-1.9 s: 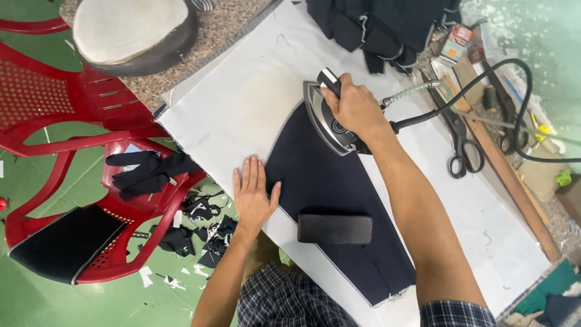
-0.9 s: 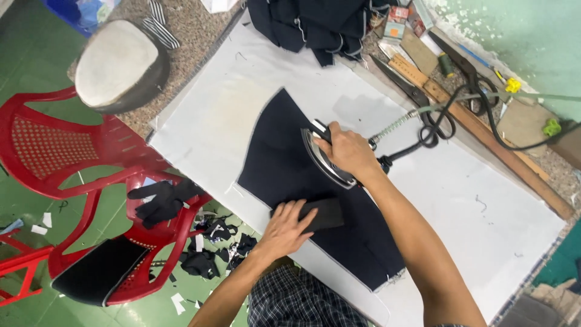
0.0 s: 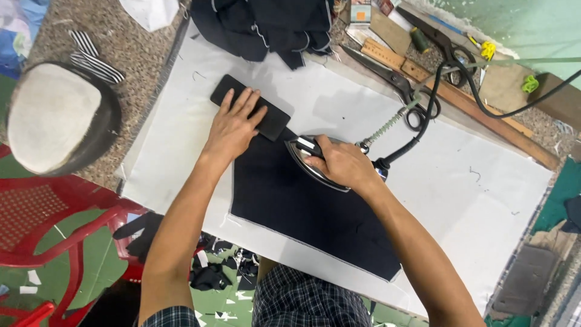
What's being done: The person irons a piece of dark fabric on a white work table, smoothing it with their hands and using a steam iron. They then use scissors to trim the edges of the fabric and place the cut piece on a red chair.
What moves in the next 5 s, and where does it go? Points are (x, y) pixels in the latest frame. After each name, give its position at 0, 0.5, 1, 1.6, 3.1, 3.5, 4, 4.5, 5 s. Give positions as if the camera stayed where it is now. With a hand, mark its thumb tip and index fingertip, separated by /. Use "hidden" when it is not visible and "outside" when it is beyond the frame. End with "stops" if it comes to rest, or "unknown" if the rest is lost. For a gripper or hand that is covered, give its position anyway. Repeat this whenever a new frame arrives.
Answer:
steam iron with black handle: (330, 163) (342, 182) (388, 217) (408, 234) (425, 247) (425, 248) (423, 242) (421, 238) (428, 250)
black rectangular pressing block: (251, 107) (263, 107) (263, 107) (263, 107) (263, 107) (263, 107) (263, 107) (263, 107) hidden
left hand: (257, 129)/(266, 108) (410, 264)/(395, 232) (435, 276)/(414, 246) (454, 296)/(442, 275) (452, 300)/(443, 288) stops
right hand: (306, 160)/(318, 146) (319, 171)/(335, 165) (368, 206)/(381, 199) (389, 224)/(401, 215) (409, 239)/(423, 225) (409, 240)/(424, 225) (408, 232)/(421, 220) (408, 227)/(420, 216) (416, 240)/(427, 228)

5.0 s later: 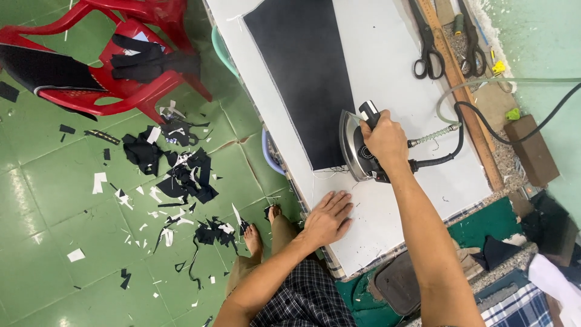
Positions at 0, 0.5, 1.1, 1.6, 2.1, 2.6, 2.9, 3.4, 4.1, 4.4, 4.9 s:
steam iron with black handle: (367, 146) (367, 146) (367, 146) (367, 146) (366, 146) (366, 145) (366, 145) (366, 145) (368, 145) (365, 134) (361, 104)
left hand: (352, 220)/(353, 206) (352, 220)/(353, 205) (352, 219)/(353, 205) (352, 219)/(353, 205) (352, 218)/(353, 205) (352, 219)/(353, 205) (352, 218)/(353, 205) (352, 218)/(353, 204) (352, 219)/(353, 204) (359, 215)/(358, 202) (370, 182)/(361, 158)
right hand: (365, 123)/(379, 126) (366, 123)/(379, 125) (367, 123)/(379, 125) (366, 122)/(379, 125) (365, 123)/(379, 124) (365, 123)/(379, 124) (365, 122)/(379, 124) (364, 122)/(378, 124) (361, 122)/(376, 123) (360, 115)/(375, 117) (354, 86)/(368, 88)

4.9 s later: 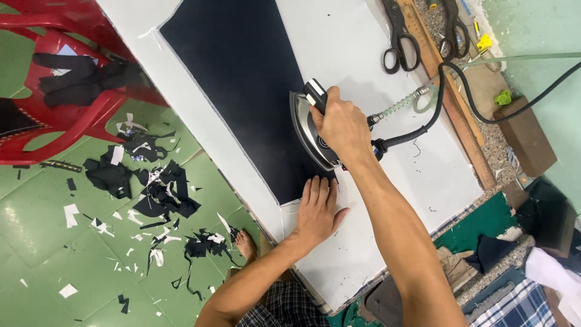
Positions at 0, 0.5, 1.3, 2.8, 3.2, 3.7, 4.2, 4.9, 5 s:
steam iron with black handle: (323, 129) (318, 111) (313, 91) (320, 116) (333, 156) (336, 156) (341, 145) (294, 9) outside
left hand: (348, 209)/(335, 182) (349, 207)/(335, 177) (347, 203)/(334, 175) (339, 231)/(346, 221) (251, 212)/(259, 202) (217, 110)/(230, 90) outside outside outside
right hand: (312, 109)/(329, 108) (308, 90)/(324, 90) (300, 62)/(321, 60) (308, 88)/(327, 86) (322, 132)/(342, 136) (324, 139)/(342, 139) (323, 132)/(338, 134) outside/(296, 3) outside

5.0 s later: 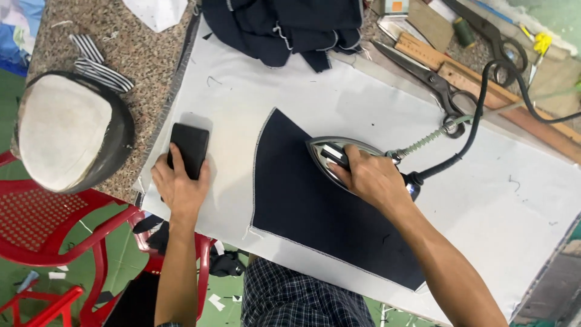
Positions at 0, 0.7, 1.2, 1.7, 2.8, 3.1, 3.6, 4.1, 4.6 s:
steam iron with black handle: (358, 167) (350, 173) (399, 219) (402, 225) (401, 226) (403, 229) (394, 221) (325, 174) (308, 153)
black rectangular pressing block: (185, 159) (201, 205) stops
left hand: (204, 160)/(173, 142) (217, 200)/(186, 194) (219, 202)/(187, 196) stops
right hand: (334, 168)/(349, 154) (332, 167)/(344, 151) (382, 213)/(392, 197) (384, 221)/(394, 201) (387, 222)/(397, 204) (385, 224)/(398, 206) (377, 215)/(392, 198) (301, 167)/(322, 154) (286, 148)/(305, 134)

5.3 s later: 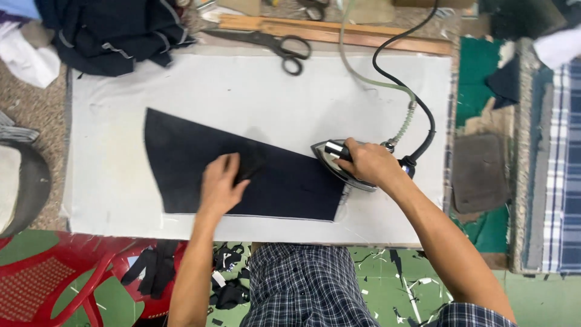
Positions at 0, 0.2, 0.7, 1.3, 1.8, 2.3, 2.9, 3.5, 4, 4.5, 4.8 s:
steam iron with black handle: (354, 163) (389, 168) (412, 162) (344, 156) (198, 191) (269, 209) (383, 231) (308, 182) (368, 197) (414, 194) (414, 174)
black rectangular pressing block: (240, 166) (304, 167) (294, 157) (158, 127) (166, 122) (156, 125) (212, 161) (211, 174) (210, 174) (324, 148) (348, 103)
left hand: (246, 180)/(237, 155) (309, 184)/(321, 160) (296, 176)/(310, 152) (170, 135)/(151, 115) (139, 120)/(154, 113) (165, 135)/(150, 113) (218, 175)/(208, 154) (221, 182)/(205, 171) (224, 184)/(207, 170) (333, 164)/(344, 145) (365, 147)/(372, 123)
right hand: (338, 163)/(349, 153) (381, 159)/(395, 151) (405, 145)/(425, 145) (319, 146)/(338, 137) (147, 202)/(166, 188) (229, 220)/(247, 210) (356, 229)/(366, 217) (278, 191)/(289, 177) (350, 202)/(362, 192) (413, 183)/(429, 180) (413, 162)/(431, 161)

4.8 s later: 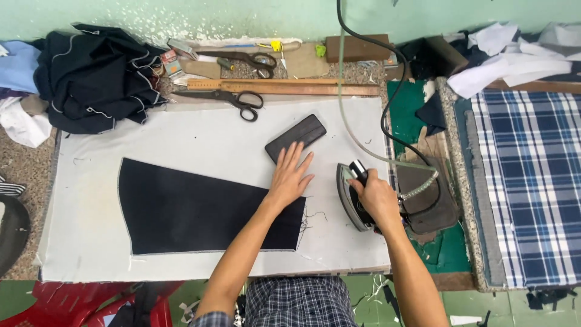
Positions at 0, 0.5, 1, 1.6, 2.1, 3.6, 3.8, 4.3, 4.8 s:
steam iron with black handle: (363, 197) (361, 167) (365, 171) stops
large dark metal tailor's scissors: (226, 96) (226, 96) (224, 96) (207, 133) (173, 289) (226, 321) (283, 323) (300, 317) (293, 305)
left hand: (311, 174)/(312, 153) (172, 233)/(147, 227) (176, 237)/(149, 234) (168, 238)/(144, 237) (150, 270)/(136, 253) (144, 293)/(121, 278) (200, 284)/(188, 268) (282, 259)/(283, 239) (283, 248)/(288, 246)
right hand: (349, 183)/(368, 181) (364, 190)/(372, 161) (253, 118)/(243, 106) (211, 165)/(222, 160) (183, 321)/(200, 312) outside outside outside outside

